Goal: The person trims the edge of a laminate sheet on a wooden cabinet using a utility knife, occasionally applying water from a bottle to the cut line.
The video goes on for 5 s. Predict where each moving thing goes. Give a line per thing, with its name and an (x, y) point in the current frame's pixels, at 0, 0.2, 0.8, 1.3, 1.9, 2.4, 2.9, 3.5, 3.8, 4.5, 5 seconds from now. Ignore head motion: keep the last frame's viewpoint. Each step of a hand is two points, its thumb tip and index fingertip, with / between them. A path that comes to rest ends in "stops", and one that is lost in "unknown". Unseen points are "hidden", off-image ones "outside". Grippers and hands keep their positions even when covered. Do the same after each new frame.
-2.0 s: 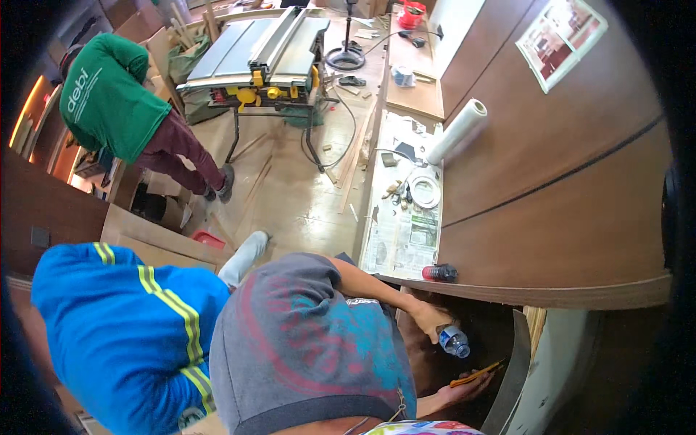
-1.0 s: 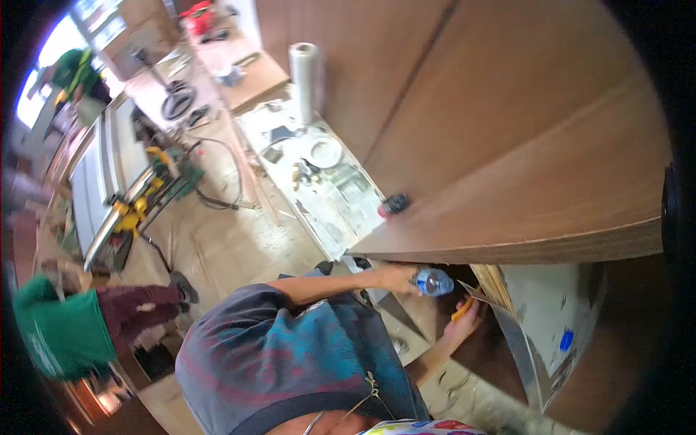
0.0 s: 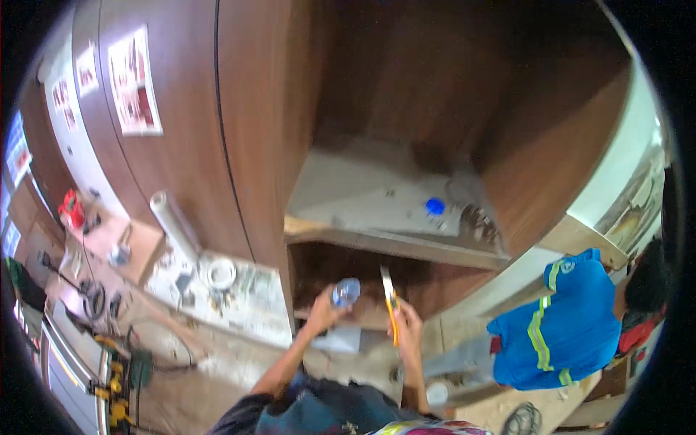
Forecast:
clear plastic water bottle: (344, 294) (345, 292) (337, 285) (340, 291) (354, 286) (363, 290) (364, 289) (358, 288) (355, 287) (358, 294) (355, 293)
yellow utility knife: (390, 304) (397, 316) (408, 325) (397, 356) (406, 332) (411, 327) (397, 317) (388, 311) (387, 308) (398, 303) (440, 264)
left hand: (351, 308)/(341, 289) (350, 307)/(340, 289) (341, 304)/(336, 281) (339, 303)/(342, 281) (343, 289)/(352, 275) (341, 288)/(361, 273) (345, 281)/(365, 272) (340, 279)/(358, 270) (335, 283)/(351, 271) (355, 313)/(352, 289) (356, 311)/(350, 289)
right hand: (395, 310)/(394, 301) (402, 321)/(400, 313) (410, 335)/(410, 325) (397, 363)/(400, 355) (412, 342)/(411, 331) (423, 334)/(424, 324) (404, 321)/(404, 314) (397, 316)/(399, 309) (397, 313)/(397, 303) (411, 308)/(409, 300) (450, 277)/(451, 258)

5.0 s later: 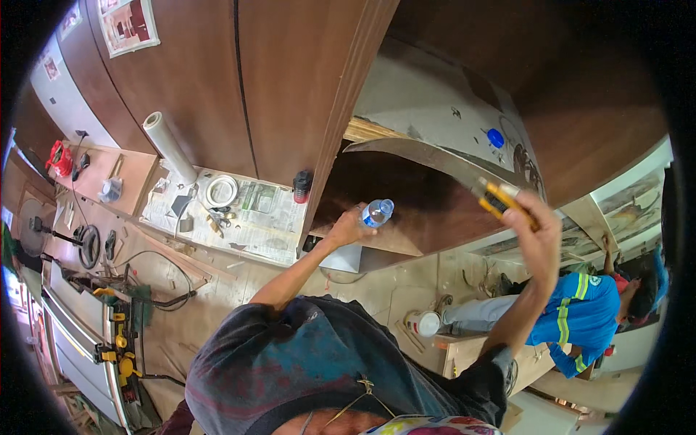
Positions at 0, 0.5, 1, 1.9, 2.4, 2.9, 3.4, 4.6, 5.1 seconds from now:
yellow utility knife: (496, 198) (470, 123) (454, 122) (465, 124) (474, 125) (469, 111) (459, 111) (452, 133) (466, 119)
brown laminate edge strip: (446, 161) (446, 161) (446, 161) (446, 161) (446, 161) (455, 172) (454, 170) (463, 172) (467, 172)
left hand: (375, 234)/(370, 210) (375, 235)/(371, 214) (378, 237)/(371, 213) (365, 237)/(358, 203) (355, 187)/(338, 151) (375, 163)/(375, 145) (381, 183)/(387, 169) (396, 214)/(401, 200) (400, 218)/(402, 209)
right hand: (505, 213)/(507, 194) (505, 131)/(495, 109) (498, 120)/(476, 100) (494, 131)/(481, 109) (500, 130)/(483, 103) (500, 106)/(483, 85) (493, 109)/(464, 86) (495, 123)/(469, 108) (499, 110)/(476, 90)

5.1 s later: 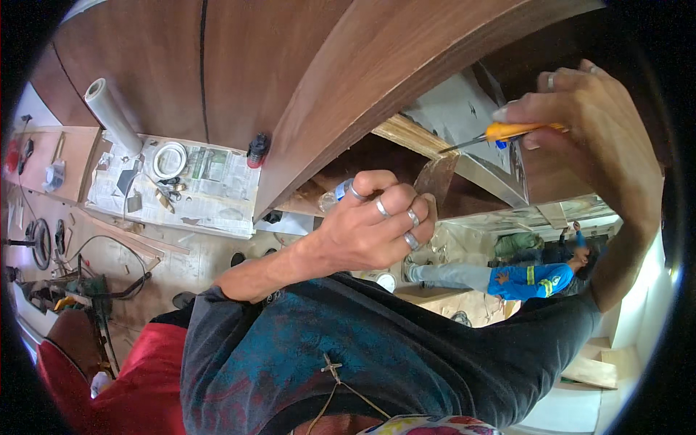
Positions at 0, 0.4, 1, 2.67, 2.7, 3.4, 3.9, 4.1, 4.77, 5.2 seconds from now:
yellow utility knife: (500, 133) (480, 137) (504, 136) (527, 183) (526, 183) (513, 200) (505, 195) (490, 195) (501, 178) (496, 169)
brown laminate edge strip: (465, 165) (462, 163) (463, 162) (487, 199) (488, 202) (465, 163) (462, 159) (477, 172) (491, 187) (494, 180)
left hand: (414, 220)/(422, 214) (411, 217)/(419, 213) (408, 220)/(425, 207) (421, 170)/(435, 157) (430, 171)/(448, 155) (419, 128)/(418, 111) (418, 127)/(412, 113) (420, 140)/(412, 131) (414, 152)/(412, 138) (408, 153)/(412, 138)
right hand: (535, 137)/(518, 110) (514, 141)/(497, 119) (540, 148)/(529, 115) (542, 185)/(538, 157) (541, 187)/(535, 159) (522, 205)/(524, 179) (511, 203)/(515, 174) (500, 199)/(504, 175) (496, 195)/(505, 178) (490, 185)/(497, 172)

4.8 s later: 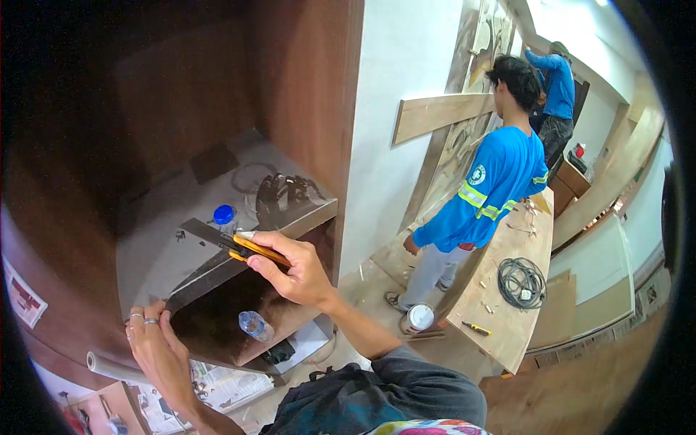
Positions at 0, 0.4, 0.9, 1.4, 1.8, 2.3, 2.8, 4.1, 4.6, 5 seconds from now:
yellow utility knife: (239, 245) (240, 239) (247, 235) (248, 235) (252, 233) (258, 233) (254, 234) stops
brown laminate edge strip: (231, 269) (227, 262) (224, 266) (220, 268) (220, 268) (212, 273) (216, 268) stops
left hand: (161, 317)/(158, 308) (165, 316)/(161, 306) (169, 313)/(166, 304) stops
right hand: (251, 261)/(248, 237) (247, 256)/(249, 235) (252, 250)/(254, 231) (252, 250)/(254, 230) (256, 245)/(256, 227) (260, 244)/(260, 222) (258, 247)/(259, 225) stops

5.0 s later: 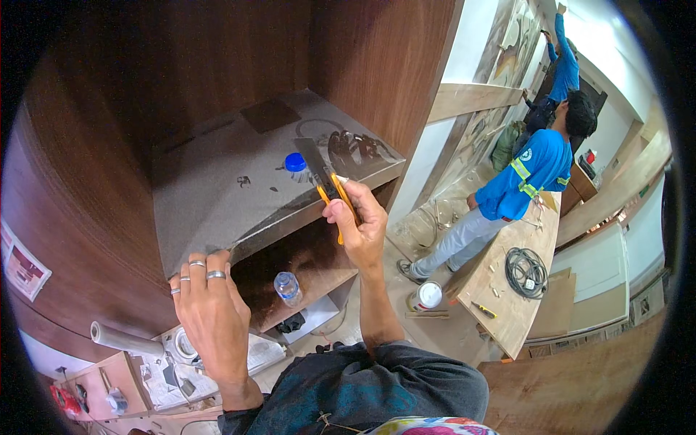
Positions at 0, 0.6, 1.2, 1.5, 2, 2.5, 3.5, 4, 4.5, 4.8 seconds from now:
yellow utility knife: (327, 188) (327, 188) (329, 189) (325, 192) (315, 208) (303, 226) (311, 259) (317, 256) (343, 247) (356, 259)
brown laminate edge strip: (289, 220) (289, 220) (289, 223) (292, 220) (294, 221) (298, 209) (302, 213) (303, 215) (306, 201) (302, 201)
left hand: (225, 275)/(223, 258) (225, 275)/(223, 258) (226, 274)/(224, 259) (223, 274)/(221, 262) (219, 273)/(215, 265) (214, 274)/(211, 265) (220, 264)/(219, 255) (217, 263)/(216, 255) (210, 261)/(207, 256) (206, 262)/(204, 256)
right hand: (333, 202)/(334, 180) (332, 202)/(334, 180) (331, 204)/(334, 182) (329, 207)/(332, 186) (323, 225)/(326, 202) (312, 243)/(312, 220) (311, 272)/(311, 247) (324, 262)/(301, 244) (338, 263)/(340, 239) (352, 274)/(351, 250)

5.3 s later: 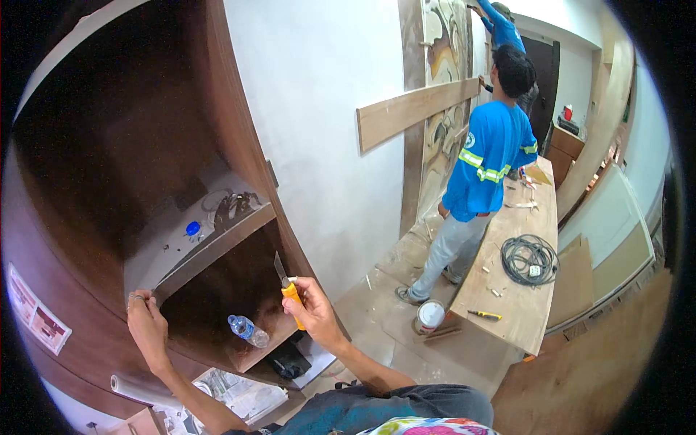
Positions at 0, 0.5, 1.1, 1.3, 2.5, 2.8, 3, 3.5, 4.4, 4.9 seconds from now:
yellow utility knife: (288, 290) (273, 303) (218, 318) (213, 326) (218, 350) (216, 351) (217, 337) (181, 305) (193, 306) (200, 311)
brown laminate edge strip: (212, 250) (209, 254) (200, 265) (200, 265) (197, 261) (190, 263) (186, 268) (178, 275) (187, 268) (188, 266)
left hand: (148, 300)/(147, 297) (153, 307)/(149, 300) (163, 332)/(148, 305) (169, 332)/(161, 314) (162, 315)/(157, 327) (161, 318)/(156, 331) (171, 313)/(168, 328) (179, 318)/(175, 331) (170, 318)/(169, 329) (168, 318)/(168, 329)
right hand: (284, 303)/(286, 283) (271, 313)/(270, 296) (217, 330)/(215, 313) (213, 337)/(211, 320) (216, 361)/(219, 349) (215, 361)/(218, 349) (216, 347)/(217, 336) (185, 322)/(187, 317) (185, 314)/(192, 303) (198, 320)/(204, 307)

